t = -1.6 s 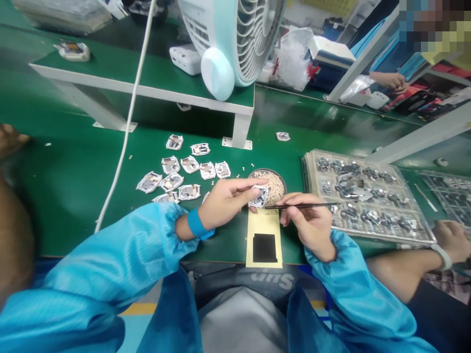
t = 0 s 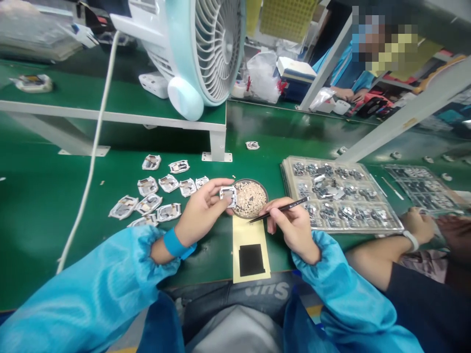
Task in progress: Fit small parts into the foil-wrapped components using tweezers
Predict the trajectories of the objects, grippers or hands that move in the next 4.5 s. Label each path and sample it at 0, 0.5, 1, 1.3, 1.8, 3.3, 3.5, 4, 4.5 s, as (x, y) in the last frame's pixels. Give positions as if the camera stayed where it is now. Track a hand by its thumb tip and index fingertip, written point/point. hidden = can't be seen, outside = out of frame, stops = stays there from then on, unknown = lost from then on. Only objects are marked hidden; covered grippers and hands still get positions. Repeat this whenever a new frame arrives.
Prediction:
white foil-wrapped component: (228, 196) (222, 195) (234, 205) (234, 206) hidden (219, 218) (222, 219) (217, 214) hidden
black tweezers: (280, 210) (291, 200) (337, 173) (302, 168) (322, 153) (258, 188) (253, 190) stops
small metallic circuit board: hidden hidden hidden hidden hidden (240, 192) (237, 196) (235, 192) (229, 191)
left hand: (233, 197)/(233, 182) (235, 199)/(234, 181) (240, 199)/(239, 195) (243, 201)/(241, 196) unknown
right hand: (272, 209)/(271, 212) (282, 202)/(271, 213) (319, 172)/(314, 175) (298, 169)/(299, 165) (317, 149)/(307, 157) (242, 192)/(240, 187) (240, 195)/(235, 190) (241, 190)/(236, 189) (235, 196)/(240, 205)

